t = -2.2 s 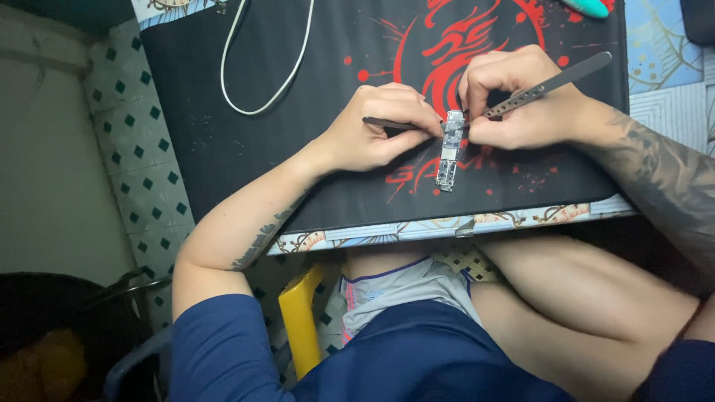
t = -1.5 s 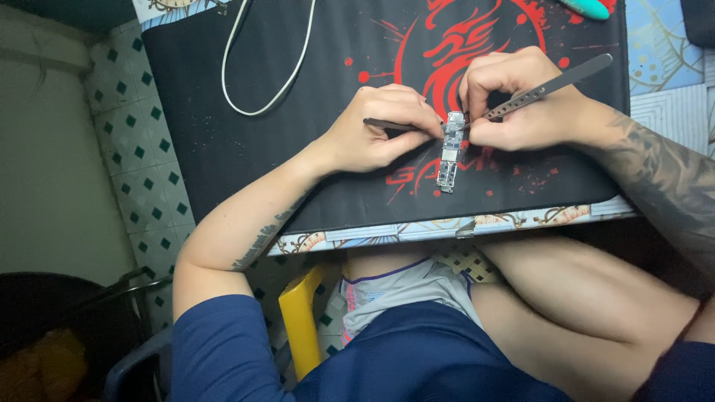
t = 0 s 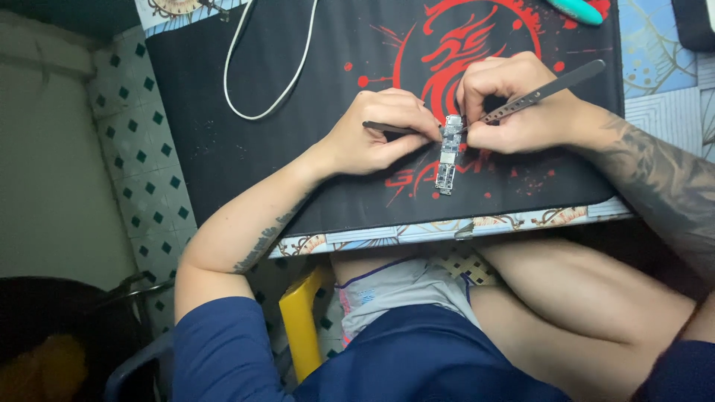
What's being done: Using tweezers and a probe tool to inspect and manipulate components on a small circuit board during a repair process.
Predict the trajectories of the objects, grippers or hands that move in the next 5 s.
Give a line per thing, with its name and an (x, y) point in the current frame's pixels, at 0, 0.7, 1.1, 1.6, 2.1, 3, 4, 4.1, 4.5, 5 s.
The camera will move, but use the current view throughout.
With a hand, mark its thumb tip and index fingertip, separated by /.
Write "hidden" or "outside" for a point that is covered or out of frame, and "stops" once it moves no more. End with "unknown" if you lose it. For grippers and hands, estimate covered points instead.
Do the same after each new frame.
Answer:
right hand: (465, 130)/(481, 128) (467, 130)/(479, 127) (466, 127)/(480, 125) (471, 130)/(479, 129) (471, 132)/(478, 129) (469, 131)/(479, 128) (471, 126)/(477, 128) (474, 127)/(482, 126) (481, 124)/(484, 125) (482, 123)/(477, 125)

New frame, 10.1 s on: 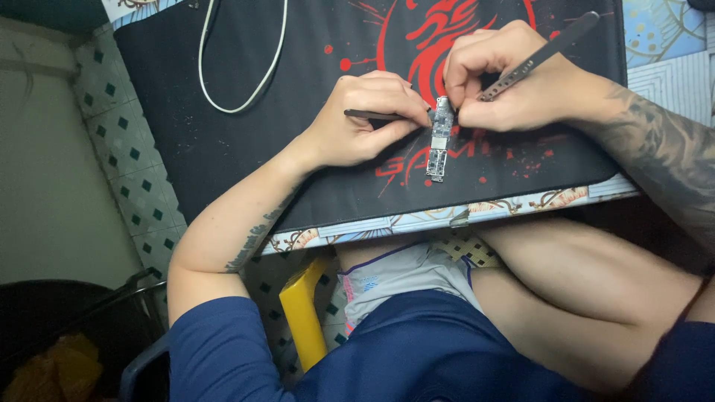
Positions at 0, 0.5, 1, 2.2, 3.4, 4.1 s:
perforated metal tweezers: (525, 67) (527, 68) (527, 68) (521, 56) (474, 38) (473, 54)
left hand: (421, 119)/(427, 124) (423, 114)/(430, 120) (423, 116)/(429, 122) (425, 108)/(432, 107) (425, 111)/(430, 114) (425, 111)/(430, 115)
right hand: (471, 104)/(465, 107) (469, 104)/(463, 107) (465, 103)/(460, 106) (443, 85)/(430, 90) (449, 59)/(451, 69) (458, 83)/(468, 79)

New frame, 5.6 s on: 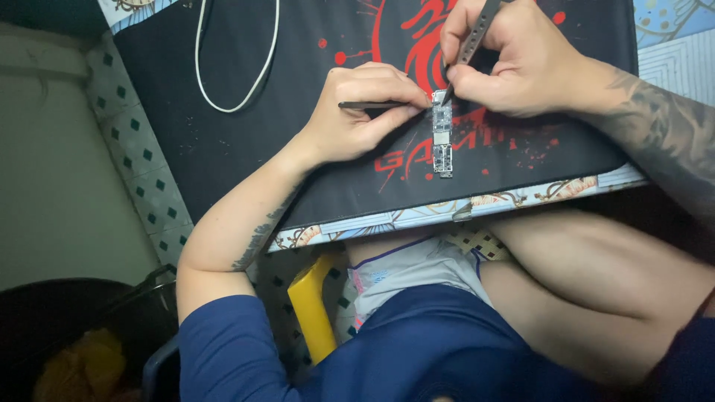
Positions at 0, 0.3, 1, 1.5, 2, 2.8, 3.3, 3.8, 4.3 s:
small silver circuit board: (442, 134) (443, 133) (443, 133) (443, 133) (442, 133) (444, 134) (428, 156) (446, 149) (444, 138)
perforated metal tweezers: (479, 28) (479, 29) (482, 30) (483, 28) (485, 26) (488, 29) (367, 29) (362, 58) (362, 58)
thin black probe tool: (377, 105) (377, 104) (378, 104) (377, 104) (377, 105) (378, 104) (367, 164) (393, 152) (383, 133)
left hand: (421, 104)/(429, 105) (421, 104)/(428, 105) (420, 102)/(428, 104) (421, 104)/(428, 105) (421, 104)/(428, 105) (421, 103)/(428, 103) (389, 133)/(419, 128) (420, 128)/(434, 123) (415, 113)/(431, 110)
right hand: (454, 65)/(451, 63) (456, 66)/(451, 62) (456, 67)/(452, 62) (460, 62)/(455, 54) (461, 62)/(456, 54) (463, 56)/(460, 56) (363, 12)/outside outside outside

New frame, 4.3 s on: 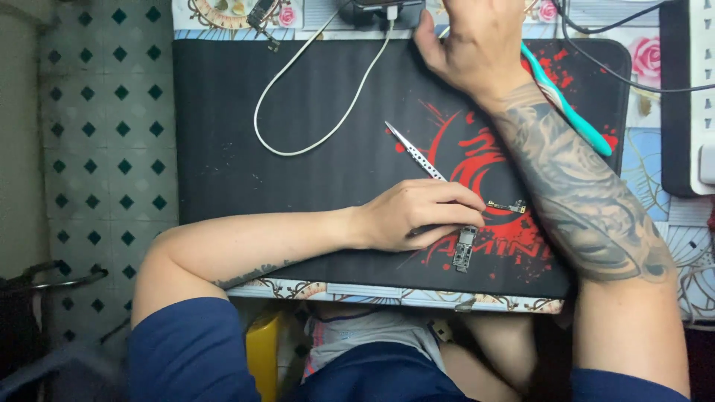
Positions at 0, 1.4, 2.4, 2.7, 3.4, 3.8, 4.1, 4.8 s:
small silver circuit board: (467, 240) (467, 239) (466, 240) (467, 248) (474, 240) (474, 240) (474, 240) (488, 205)
perforated metal tweezers: (418, 155) (418, 155) (418, 155) (396, 132) (520, 173) (525, 220) (516, 229) (586, 215)
thin black probe tool: (430, 227) (432, 224) (433, 226) (423, 254) (417, 186) (441, 226) (445, 209) (445, 207)
small black flex cable: (507, 207) (507, 207) (507, 207) (507, 207) (507, 207) (520, 213) (531, 218) (510, 245)
left hand: (464, 221)/(479, 225) (465, 219)/(476, 222) (462, 221)/(478, 224) (456, 244)/(481, 242) (449, 186)/(449, 181) (476, 215)/(480, 214) (483, 207)/(490, 206) (493, 221)/(486, 213)

